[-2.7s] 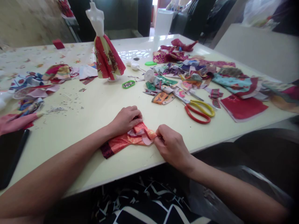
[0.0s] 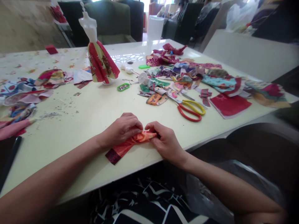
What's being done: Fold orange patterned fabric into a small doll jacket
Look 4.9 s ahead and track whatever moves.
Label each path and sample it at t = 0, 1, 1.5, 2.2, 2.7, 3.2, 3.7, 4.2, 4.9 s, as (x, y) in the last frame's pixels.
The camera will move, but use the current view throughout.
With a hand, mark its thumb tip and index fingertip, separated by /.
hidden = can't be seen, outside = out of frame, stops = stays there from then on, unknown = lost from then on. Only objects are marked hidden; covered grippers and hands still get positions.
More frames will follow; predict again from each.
orange patterned doll jacket: (139, 137) (141, 137) (142, 138) (144, 138) (145, 139) (145, 139) (144, 138) (146, 138) (147, 137)
left hand: (141, 130)/(141, 131) (139, 129)/(137, 131) (142, 131)/(141, 132) (143, 132)/(141, 132) (143, 133)/(138, 135) (145, 133)/(145, 134) (144, 131)/(144, 132) (143, 134)/(143, 135) (148, 137)/(147, 130)
right hand: (154, 137)/(148, 135) (153, 134)/(150, 137) (151, 134)/(145, 131) (152, 135)/(145, 131) (156, 135)/(149, 136) (155, 134)/(147, 133) (153, 131)/(145, 131) stops

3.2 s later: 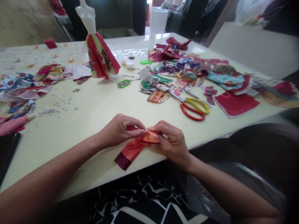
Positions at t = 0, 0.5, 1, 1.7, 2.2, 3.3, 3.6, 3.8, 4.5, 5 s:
left hand: (145, 132)/(145, 133) (144, 130)/(144, 131) (144, 133)/(143, 134) (149, 136)/(148, 129) (148, 133)/(147, 134) (147, 127)/(149, 131) (149, 125)/(152, 126) (150, 127)/(147, 131) (149, 126)/(147, 130) (146, 124)/(146, 125)

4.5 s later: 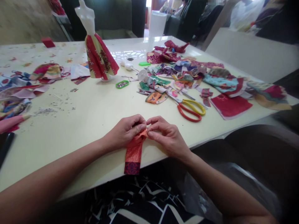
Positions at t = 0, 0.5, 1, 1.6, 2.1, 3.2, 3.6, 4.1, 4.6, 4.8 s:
orange patterned doll jacket: (140, 136) (140, 136) (141, 137) (142, 133) (141, 135) (137, 131) (137, 132) stops
left hand: (146, 126)/(144, 130) (143, 124)/(144, 125) (147, 129)/(148, 131) (136, 118)/(137, 117) (142, 132)/(143, 131) (131, 126)/(136, 124) (136, 132)/(137, 124) (136, 140)/(136, 123) (136, 136)/(136, 122) (135, 137)/(136, 128)
right hand: (148, 133)/(146, 135) (149, 132)/(148, 135) (152, 128)/(152, 131) (151, 120)/(152, 126) (150, 134)/(144, 124) (150, 145)/(143, 129) (146, 130)/(144, 130) (146, 132)/(145, 132) (149, 135)/(149, 136) (149, 134)/(148, 133)

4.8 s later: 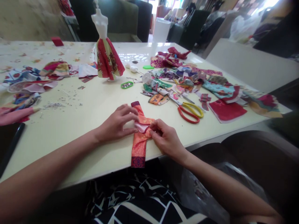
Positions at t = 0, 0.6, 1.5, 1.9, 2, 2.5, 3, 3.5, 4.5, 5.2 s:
orange patterned doll jacket: (142, 129) (143, 129) (143, 131) (143, 132) (143, 132) (145, 135) (146, 136) stops
left hand: (138, 133)/(140, 125) (137, 147)/(138, 144) (139, 131)/(136, 133) (142, 130)/(139, 128) (145, 133)/(141, 133) (144, 131)/(141, 133) (146, 133)/(146, 134) (147, 134)/(147, 133) (146, 134)/(148, 130) (150, 139)/(149, 130)
right hand: (151, 132)/(151, 131) (156, 129)/(153, 129) (157, 131)/(155, 132) (156, 130)/(154, 130) (156, 129)/(155, 130) (158, 137)/(150, 125) (157, 141)/(152, 141) (154, 138)/(152, 139) (153, 139)/(153, 143) (155, 143)/(153, 146)

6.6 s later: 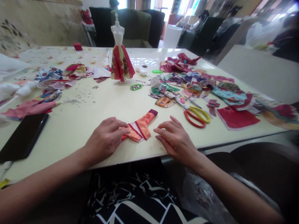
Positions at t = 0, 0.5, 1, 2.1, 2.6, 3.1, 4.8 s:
orange patterned doll jacket: (138, 130) (134, 132) (132, 129) (131, 120) stops
left hand: (122, 134)/(130, 132) (118, 150)/(130, 138) (118, 139)/(126, 137) (66, 114)/(70, 88) unknown
right hand: (158, 137)/(153, 134) (144, 141)/(138, 135) (139, 134)/(139, 135) (167, 82)/(157, 72) unknown

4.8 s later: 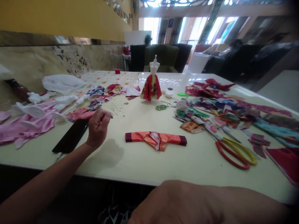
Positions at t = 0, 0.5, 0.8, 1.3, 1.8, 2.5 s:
left hand: (110, 115)/(112, 119) (104, 96)/(107, 99) (112, 103)/(114, 104) (126, 112)/(127, 113) (125, 111)/(126, 112) (129, 115)/(128, 120)

